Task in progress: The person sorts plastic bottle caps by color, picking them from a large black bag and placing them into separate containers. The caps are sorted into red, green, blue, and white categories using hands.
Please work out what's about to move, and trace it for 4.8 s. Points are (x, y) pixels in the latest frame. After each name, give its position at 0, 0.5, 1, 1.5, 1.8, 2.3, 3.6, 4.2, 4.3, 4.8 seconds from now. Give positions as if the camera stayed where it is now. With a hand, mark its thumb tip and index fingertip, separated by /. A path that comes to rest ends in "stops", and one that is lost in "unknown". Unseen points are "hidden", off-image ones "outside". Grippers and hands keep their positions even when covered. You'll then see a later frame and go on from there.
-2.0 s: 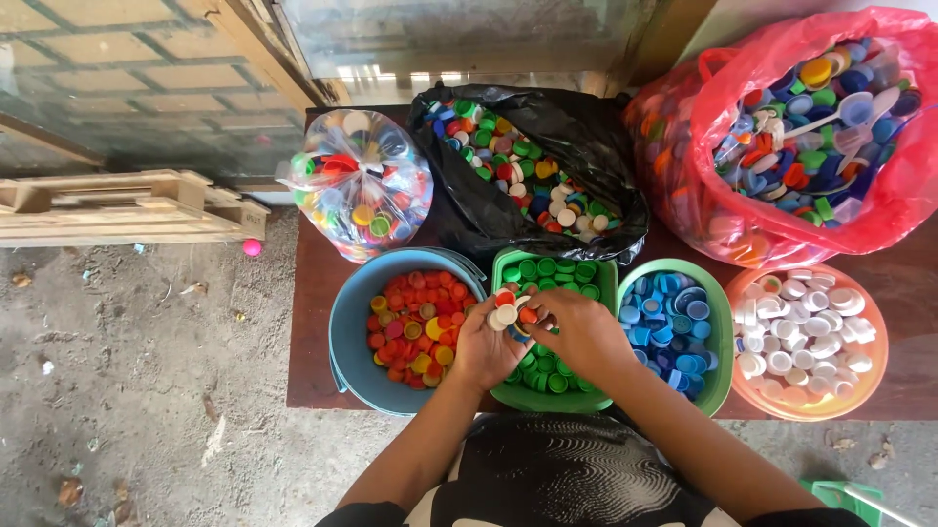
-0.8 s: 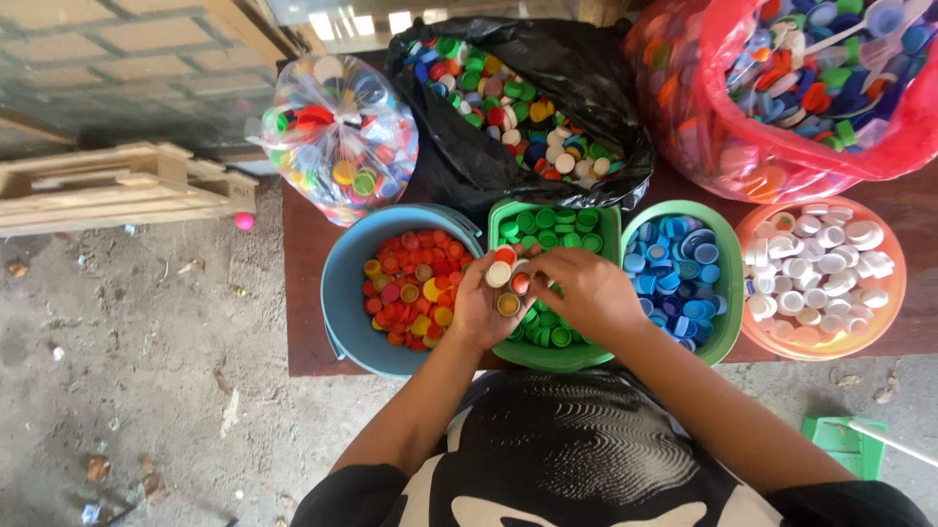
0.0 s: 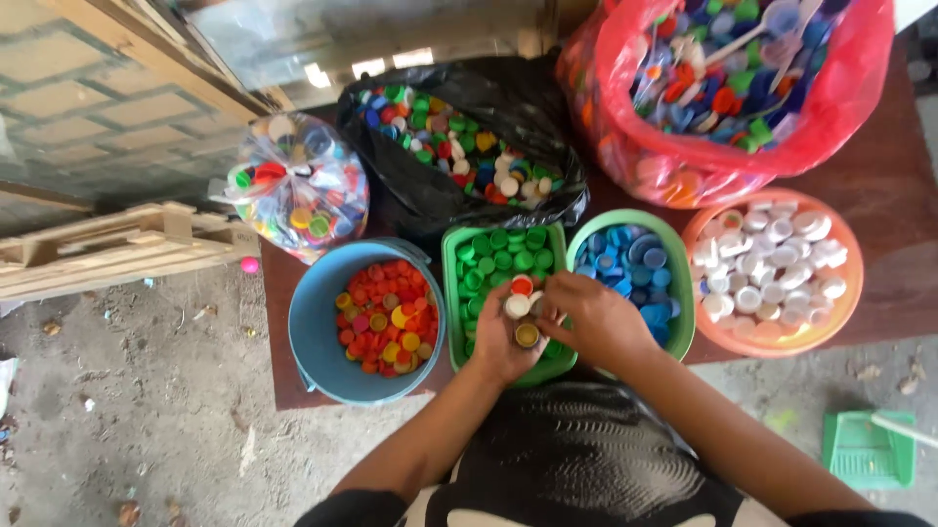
gold bottle cap: (526, 335) (555, 336) (565, 345) (541, 334) (486, 327) (454, 323) (461, 321) (456, 325) (460, 324) (494, 320)
red bottle cap: (522, 285) (541, 286) (541, 297) (522, 293) (479, 284) (467, 281) (485, 280) (474, 281) (476, 280) (506, 277)
white outer bottle cap: (522, 285) (541, 286) (541, 296) (521, 292) (479, 284) (467, 281) (485, 280) (474, 281) (476, 280) (506, 277)
white bottle cap: (517, 306) (540, 306) (544, 316) (522, 315) (469, 306) (443, 301) (453, 299) (445, 304) (448, 303) (482, 300)
white bottle cap: hidden hidden hidden hidden (489, 303) (464, 300) (471, 302) (467, 302) (470, 301) (504, 299)
white bottle cap: hidden hidden hidden hidden hidden hidden (453, 295) (468, 296) (472, 293) (643, 284)
left hand: (507, 282)/(532, 282) (530, 286)/(557, 285) (532, 298)/(559, 292) (510, 296)/(539, 290) (459, 287)/(482, 285) (439, 278)/(464, 278) (454, 279)/(488, 280) (442, 282)/(474, 275) (446, 283)/(477, 274) (481, 276)/(516, 269)
right hand: (540, 329)/(551, 314) (574, 328)/(569, 298) (586, 339)/(585, 306) (560, 337)/(544, 314) (509, 294)/(505, 278) (464, 324)/(467, 303) (446, 310)/(446, 279) (461, 314)/(464, 286) (467, 313)/(470, 281) (644, 297)/(647, 272)

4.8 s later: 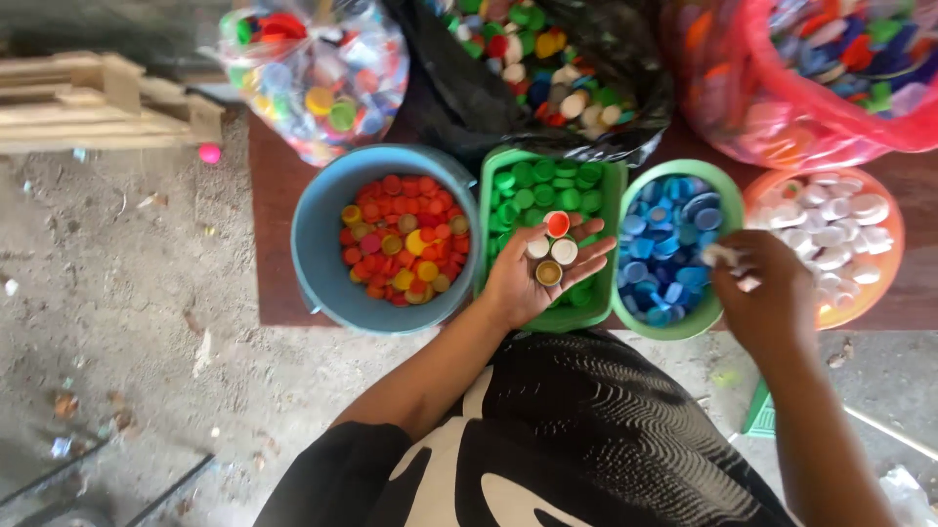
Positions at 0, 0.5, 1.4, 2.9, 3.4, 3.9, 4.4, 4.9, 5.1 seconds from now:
gold bottle cap: (548, 272) (670, 281) (699, 288) (692, 299) (641, 289) (506, 283) hidden hidden hidden
red bottle cap: (557, 224) (670, 228) (682, 235) (648, 207) stops
white outer bottle cap: (557, 224) (670, 228) (682, 235) (648, 207) stops
white bottle cap: (538, 247) (662, 253) (686, 260) hidden hidden hidden hidden hidden hidden
white bottle cap: (564, 250) (691, 259) hidden hidden hidden hidden hidden hidden hidden
green bottle cap: hidden hidden (714, 262) (707, 274) (677, 270) (526, 243) (423, 235) (400, 240) (390, 248)
orange bottle cap: hidden hidden (717, 263) (709, 274) (622, 256) (526, 237) (431, 236) (451, 239) (433, 238)
left hand: (544, 221)/(582, 218) (671, 229)/(712, 220) (694, 235)/(734, 234) (697, 260)/(727, 245) (636, 249)/(667, 232) (504, 238)/(525, 256) (425, 246)/(441, 228) (400, 260)/(392, 224) (385, 262)/(392, 231)
right hand: (716, 269)/(725, 244) (760, 298)/(767, 272) (834, 273)/(854, 240) (830, 291)/(842, 261) (676, 289)/(675, 258) (541, 252)/(524, 228) (431, 267)/(417, 231) (464, 216)/(430, 216) (458, 236)/(431, 205)

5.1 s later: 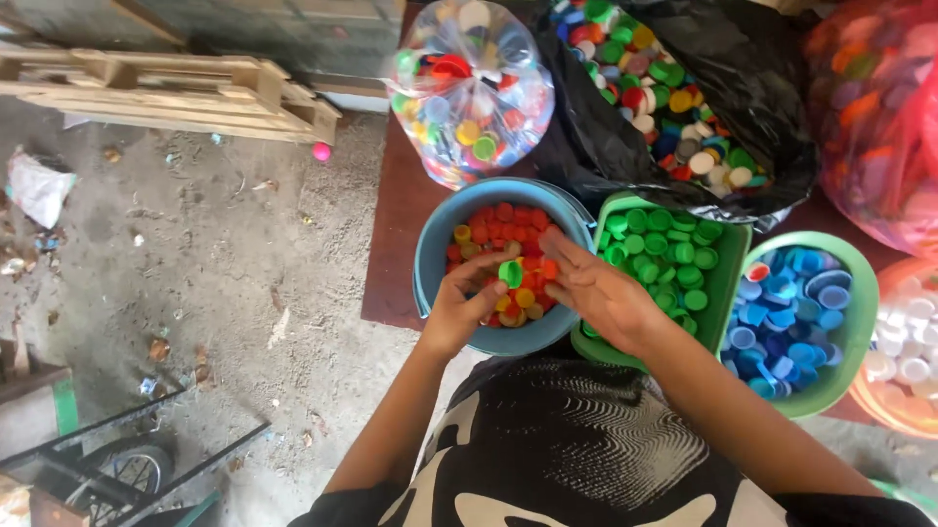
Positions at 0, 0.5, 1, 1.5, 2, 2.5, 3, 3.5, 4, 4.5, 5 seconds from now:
gold bottle cap: hidden (541, 317) (579, 300) (576, 297) (561, 264) hidden hidden hidden hidden hidden hidden
red bottle cap: (758, 272) (758, 272) (758, 272) (758, 272) (758, 272) (758, 272) (704, 294) (642, 319) (583, 301) (583, 290) (592, 295)
white outer bottle cap: (758, 272) (758, 272) (758, 272) (758, 272) (758, 272) (758, 272) (783, 272) (639, 319) (576, 293) (575, 289) (583, 292)
green bottle cap: (510, 272) (616, 301) hidden hidden hidden hidden hidden hidden hidden hidden hidden
blue bottle cap: hidden hidden (568, 300) (568, 297) (533, 300) (739, 354) hidden hidden hidden hidden hidden
left hand: (505, 285)/(512, 256) (546, 277)/(577, 281) (565, 275)/(600, 252) (569, 307)/(577, 289) (534, 309)/(536, 288) (596, 316)/(606, 319) (595, 331)/(608, 328) (597, 323)/(602, 321) (573, 300)/(585, 281) (570, 291)/(583, 278) (580, 304)/(586, 282)
right hand: (578, 273)/(551, 237) (616, 322)/(613, 288) (581, 325)/(579, 304) (581, 321)/(581, 309) (589, 308)/(583, 282) (722, 351)/(718, 329) (768, 277)/(791, 255) (649, 320)/(653, 311) (591, 295)/(590, 281) (592, 316)/(594, 293) (593, 319)/(597, 297)

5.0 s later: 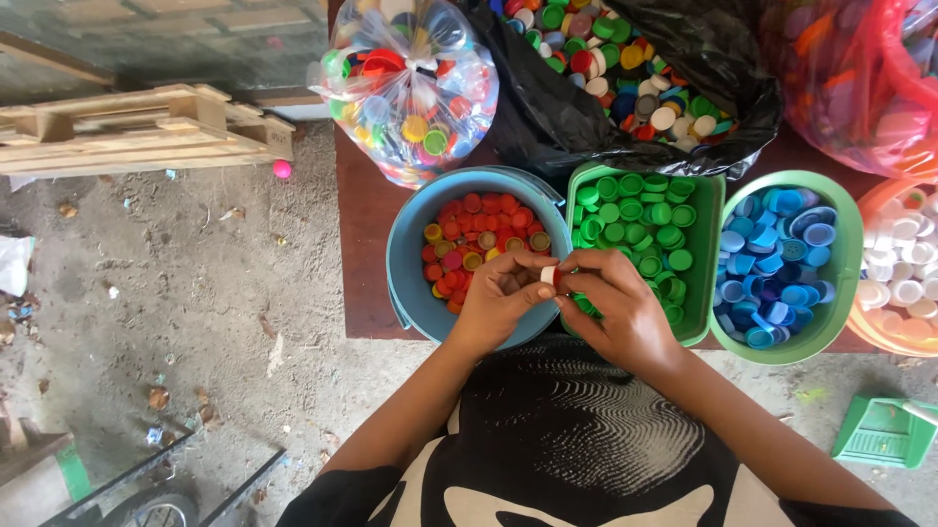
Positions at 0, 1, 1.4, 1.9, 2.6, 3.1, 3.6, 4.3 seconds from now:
red bottle cap: (557, 278) (592, 284) (623, 293) (721, 305) (814, 295) (780, 306) hidden hidden
white outer bottle cap: (548, 277) (583, 283) (613, 295) (709, 311) hidden hidden hidden hidden
left hand: (548, 288)/(552, 265) (569, 301)/(568, 270) (588, 308)/(585, 277) (651, 316)/(643, 286) (737, 310)/(731, 285) (680, 291)/(701, 284) (493, 306)/(501, 295) (458, 302)/(460, 283)
right hand: (560, 303)/(560, 280) (591, 298)/(591, 278) (610, 307)/(610, 282) (686, 332)/(697, 303) (766, 294)/(757, 284) (747, 326)/(739, 302) (638, 301)/(627, 286) (615, 171)/(618, 98)

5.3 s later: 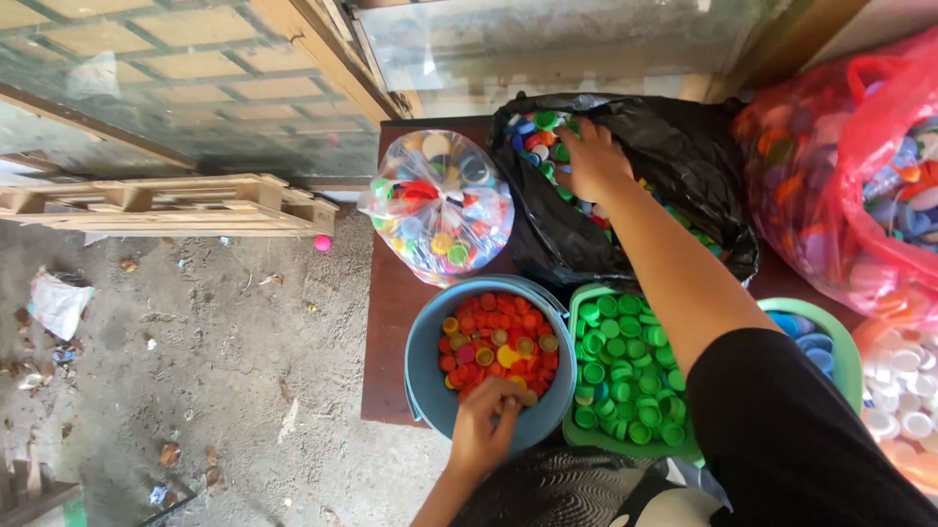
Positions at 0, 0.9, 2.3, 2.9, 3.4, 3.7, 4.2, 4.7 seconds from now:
handful of mixed bottle caps: hidden (572, 154) (674, 155) (623, 155) (567, 319) (559, 346) (577, 370) (597, 368)
yellow bottle cap: hidden hidden hidden hidden (549, 307) (541, 326) hidden hidden
left hand: (513, 397)/(524, 397) (512, 394)/(519, 394) (570, 310)/(581, 303) (541, 335)/(555, 326) (530, 280)/(573, 266) (542, 299)/(587, 281) (557, 321)/(597, 304) (582, 328)/(609, 322)
right hand: (555, 176)/(559, 128) (571, 187)/(544, 157) (657, 169)/(661, 139) (616, 161)/(620, 129) (562, 337)/(547, 306) (549, 366)/(546, 330) (563, 384)/(565, 352) (591, 404)/(591, 380)

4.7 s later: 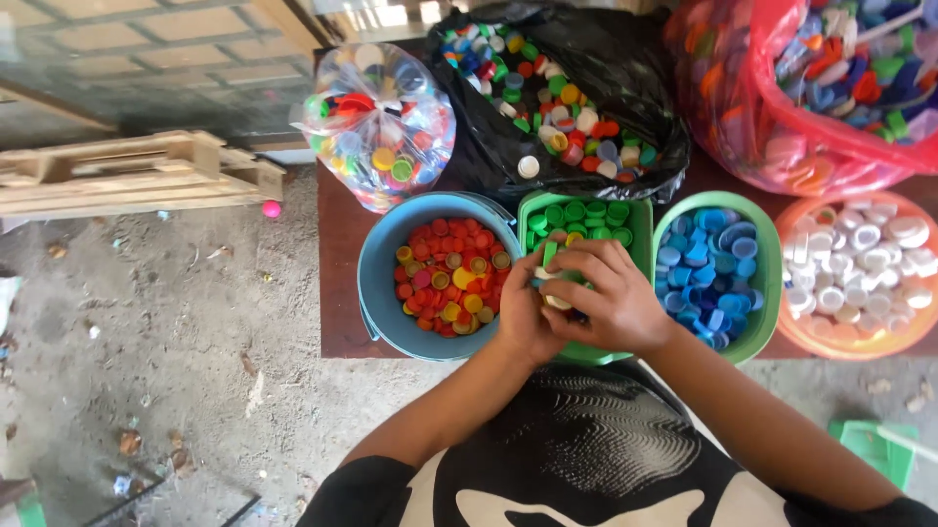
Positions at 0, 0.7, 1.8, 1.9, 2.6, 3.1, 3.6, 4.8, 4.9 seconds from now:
handful of mixed bottle caps: (553, 281) (588, 314) (625, 334) (623, 338) (559, 326) (542, 305) (539, 290) stops
left hand: (536, 250)/(560, 239) (558, 287)/(580, 267) (601, 306)/(619, 292) (601, 307)/(620, 289) (549, 286)/(579, 290) (538, 263)/(565, 278) (533, 256)/(560, 257) (534, 259)/(553, 254) (533, 258)/(551, 253)
right hand: (550, 314)/(546, 288) (633, 336)/(633, 296) (695, 356)/(684, 337) (679, 347)/(669, 324) (578, 312)/(573, 289) (569, 298)/(567, 261) (577, 291)/(566, 272) (585, 274)/(591, 258) (592, 273)/(594, 257)

